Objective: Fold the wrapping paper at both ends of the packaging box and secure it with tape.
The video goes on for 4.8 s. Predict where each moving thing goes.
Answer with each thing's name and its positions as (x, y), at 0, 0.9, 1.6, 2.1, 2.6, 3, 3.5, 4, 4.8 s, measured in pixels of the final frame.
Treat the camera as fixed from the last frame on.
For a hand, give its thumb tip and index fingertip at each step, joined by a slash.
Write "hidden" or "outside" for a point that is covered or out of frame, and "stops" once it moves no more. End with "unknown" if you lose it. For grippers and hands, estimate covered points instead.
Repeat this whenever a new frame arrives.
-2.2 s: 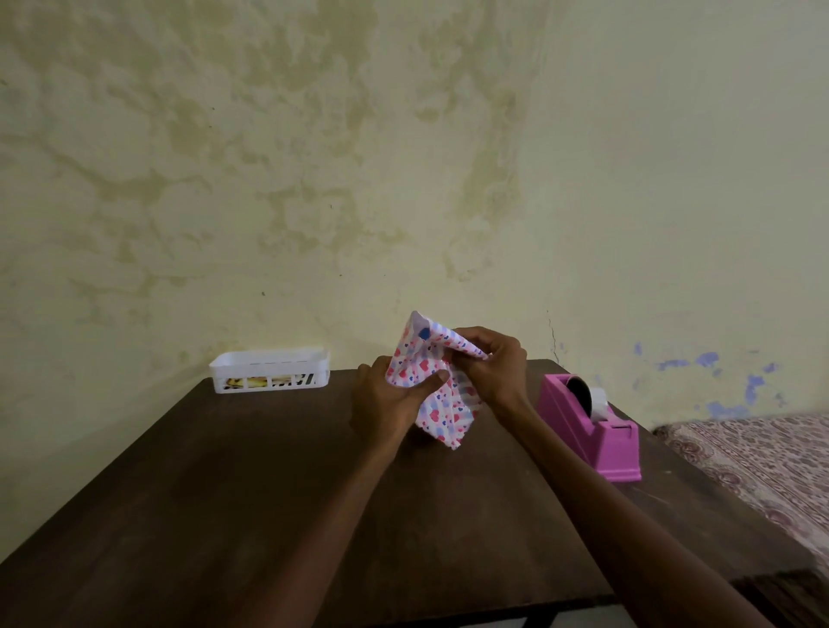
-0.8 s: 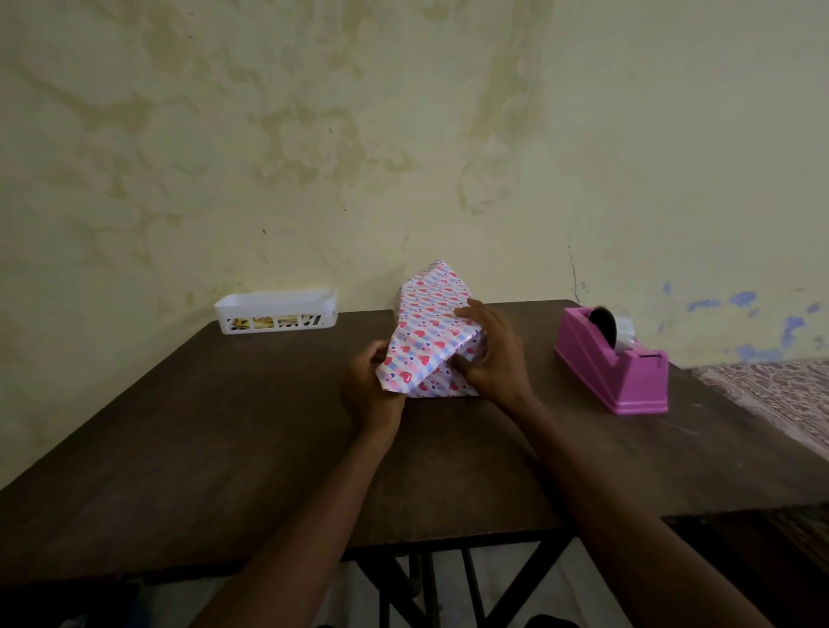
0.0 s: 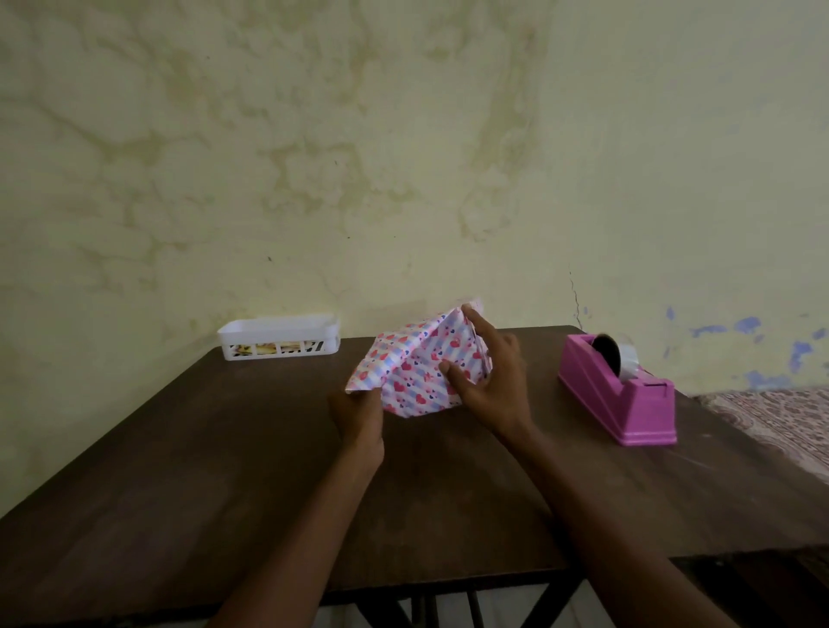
box wrapped in heart-patterned paper: (422, 364) (423, 368) (427, 379) (443, 367) (482, 366) (502, 371) stops
piece of clear tape: hidden hidden hidden hidden hidden hidden (645, 370) (650, 383) (555, 395)
left hand: (377, 378)/(360, 377) (421, 400)/(402, 406) (435, 386)/(402, 336) (442, 383)/(410, 333) (480, 379)/(455, 330) (494, 385)/(474, 332) stops
right hand: (443, 359)/(470, 309) (436, 364)/(409, 320) (427, 373)/(410, 336) (456, 371)/(481, 326) (584, 334)/(575, 339) (646, 368)/(653, 388) (647, 375)/(640, 380) (656, 396)/(647, 395) (559, 396)/(555, 396)

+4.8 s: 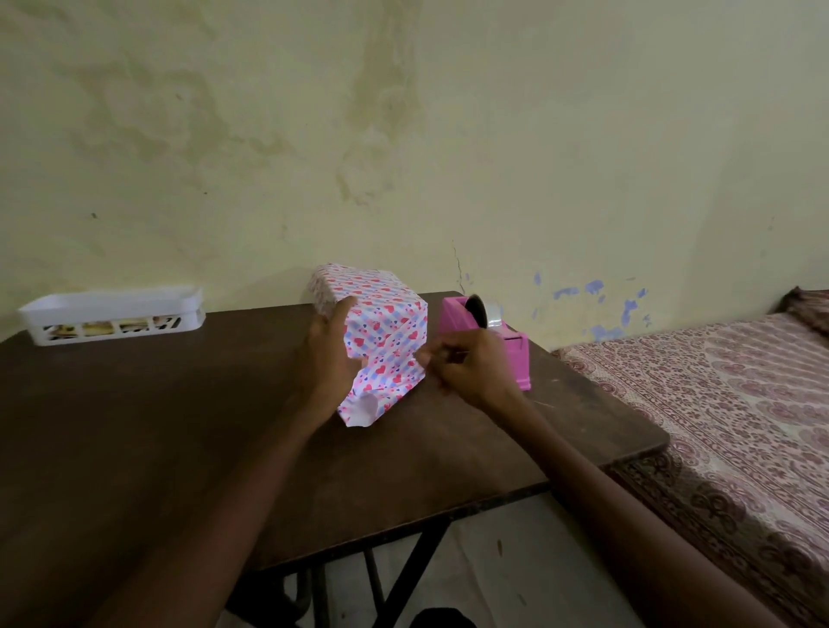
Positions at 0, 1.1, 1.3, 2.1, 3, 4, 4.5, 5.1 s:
box wrapped in heart-patterned paper: (377, 333) (367, 331) (366, 331) (368, 330) (365, 328) (362, 329) (364, 327) (357, 331)
piece of clear tape: (422, 355) (380, 353) (382, 354) (382, 351) (378, 350) hidden hidden hidden
left hand: (370, 351)/(347, 297) (367, 351)/(346, 295) (365, 351)/(345, 295) (364, 352)/(345, 296) (361, 350)/(344, 294) (362, 345)/(343, 293) (365, 346)/(342, 296) (330, 350)/(305, 305)
right hand: (426, 356)/(423, 356) (378, 354)/(392, 329) (384, 352)/(399, 333) (385, 351)/(395, 337) (382, 346)/(390, 335) (380, 330)/(409, 308) (394, 344)/(390, 294) (372, 334)/(388, 306)

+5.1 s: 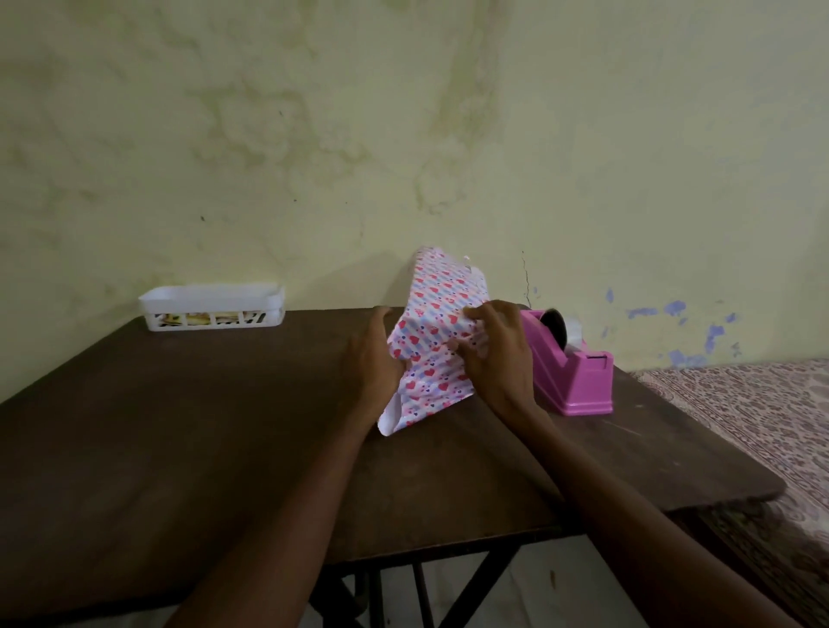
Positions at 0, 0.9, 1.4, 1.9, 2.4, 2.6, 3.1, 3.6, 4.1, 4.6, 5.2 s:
box wrapped in heart-patterned paper: (435, 337) (391, 336) (389, 338) (384, 340) (386, 338) (389, 338) (392, 340) (384, 340) stops
left hand: (408, 354)/(387, 308) (365, 298)/(360, 288) (347, 361)/(338, 365) (317, 382)/(311, 358) (377, 310)/(368, 288) (383, 324)/(380, 313) (383, 333)/(380, 312) (339, 316)/(351, 319) (339, 371)/(320, 327) (335, 398)/(343, 333) (320, 407)/(337, 353)
right hand: (451, 341)/(468, 315) (413, 346)/(417, 313) (414, 329)/(400, 314) (416, 336)/(402, 317) (428, 337)/(412, 324) (429, 336)/(419, 327) (424, 331)/(416, 322) (401, 351)/(405, 318) (421, 335)/(403, 315) (419, 338)/(403, 318) (415, 319)/(412, 312)

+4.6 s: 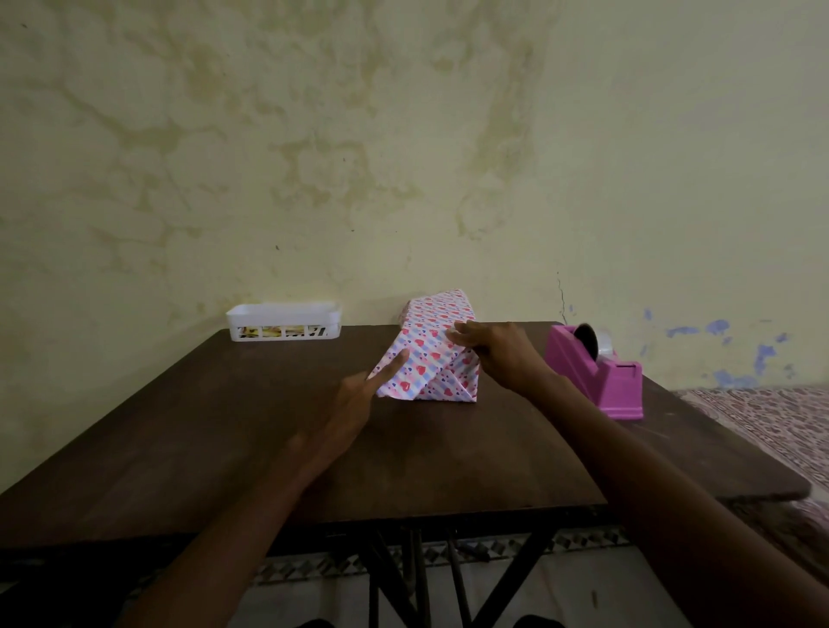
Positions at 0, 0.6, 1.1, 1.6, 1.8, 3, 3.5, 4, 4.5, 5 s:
box wrapped in heart-patterned paper: (435, 348) (434, 349) (433, 348) (436, 348) (435, 347) (432, 348) (438, 345) (438, 344) (478, 344) (507, 346)
left hand: (393, 395)/(402, 341) (381, 403)/(396, 358) (363, 355)/(376, 334) (447, 366)/(406, 324) (435, 372)/(397, 328) (424, 372)/(391, 335) (441, 368)/(405, 321) (435, 370)/(404, 320) (478, 367)/(452, 316) (500, 371)/(482, 318)
right hand: (464, 347)/(450, 330) (461, 331)/(458, 325) (473, 344)/(459, 329) (461, 345)/(458, 329) (457, 349)/(458, 327) (447, 362)/(454, 331) (442, 360)/(453, 331) (438, 362)/(466, 321) (495, 368)/(513, 317) (628, 337)/(638, 365)

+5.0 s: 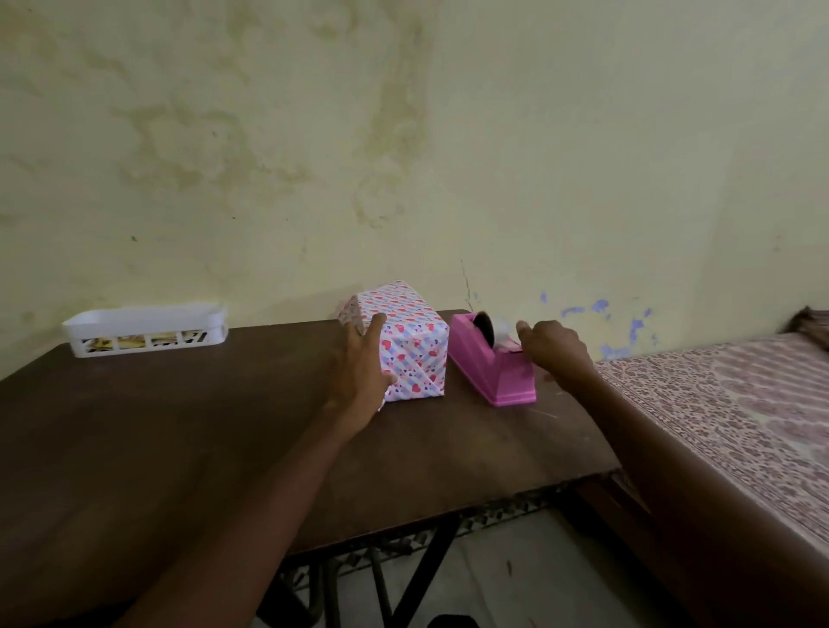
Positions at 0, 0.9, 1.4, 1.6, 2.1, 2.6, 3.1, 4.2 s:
piece of clear tape: hidden (513, 341) (514, 350) (516, 362) (516, 362) (416, 372) (409, 368) (405, 362)
right hand: (521, 323)/(532, 350) (512, 352)/(507, 352) (518, 356)/(512, 357) (517, 366)/(514, 369) (525, 365)/(521, 371) (420, 368)/(417, 363) (407, 375)/(413, 349) (401, 357)/(431, 342)

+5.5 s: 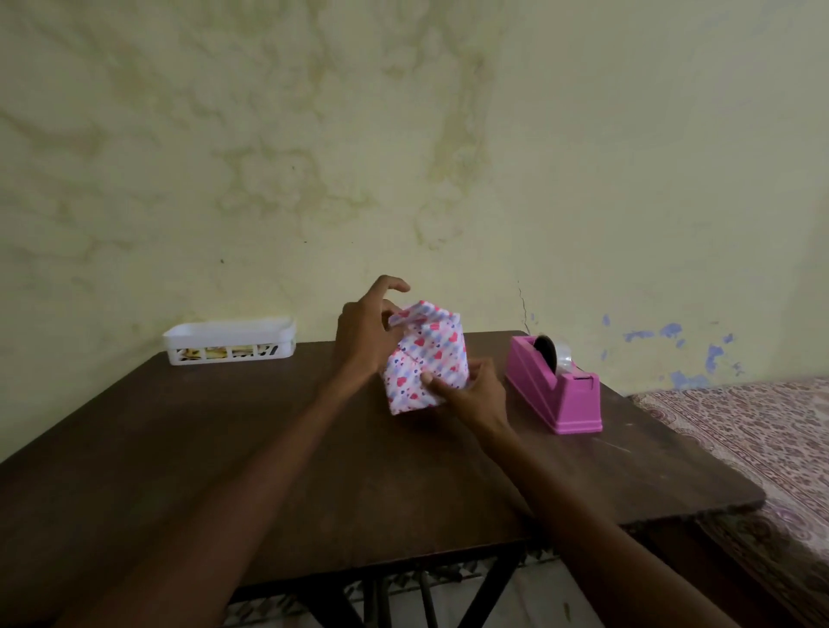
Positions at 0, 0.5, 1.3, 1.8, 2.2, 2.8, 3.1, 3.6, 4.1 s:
box wrapped in heart-patterned paper: (426, 359) (408, 369) stops
left hand: (419, 325)/(404, 290) (401, 374)/(389, 341) (397, 342)/(392, 330) (410, 336)/(405, 322) (421, 325)/(428, 318) (418, 318)/(424, 317) (414, 316)/(420, 322) (425, 332)/(413, 314) (405, 325)/(390, 309)
right hand: (424, 378)/(458, 366) (432, 361)/(428, 340) (429, 359)/(432, 350) (427, 359)/(434, 342) (430, 356)/(433, 337) (433, 359)/(437, 342) (439, 350)/(439, 344) (439, 348)/(441, 344) (431, 342)/(440, 344)

